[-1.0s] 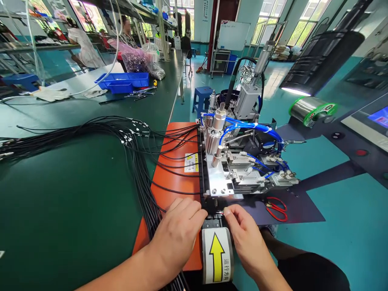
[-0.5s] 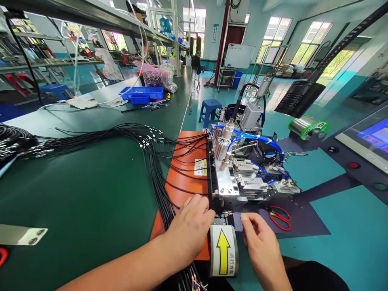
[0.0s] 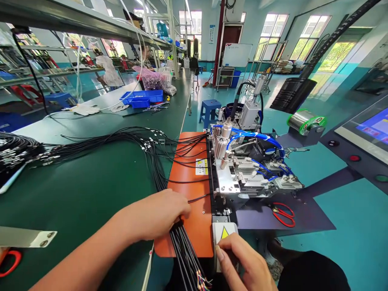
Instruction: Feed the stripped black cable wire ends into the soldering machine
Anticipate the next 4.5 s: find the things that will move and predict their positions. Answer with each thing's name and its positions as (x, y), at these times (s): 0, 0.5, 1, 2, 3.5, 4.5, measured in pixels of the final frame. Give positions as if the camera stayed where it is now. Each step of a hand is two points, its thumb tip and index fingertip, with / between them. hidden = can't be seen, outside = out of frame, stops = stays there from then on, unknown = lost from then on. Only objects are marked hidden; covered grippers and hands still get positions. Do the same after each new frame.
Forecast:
black cable with stripped wire ends: hidden (189, 245) (187, 200) (190, 205) stops
left hand: (177, 219)/(184, 227) (179, 227)/(184, 238) (227, 219)/(228, 223) stops
right hand: (222, 251)/(219, 261) (225, 248)/(222, 260) (246, 227)/(243, 222) (244, 233)/(237, 217) (243, 229)/(237, 222) (249, 216)/(244, 223)

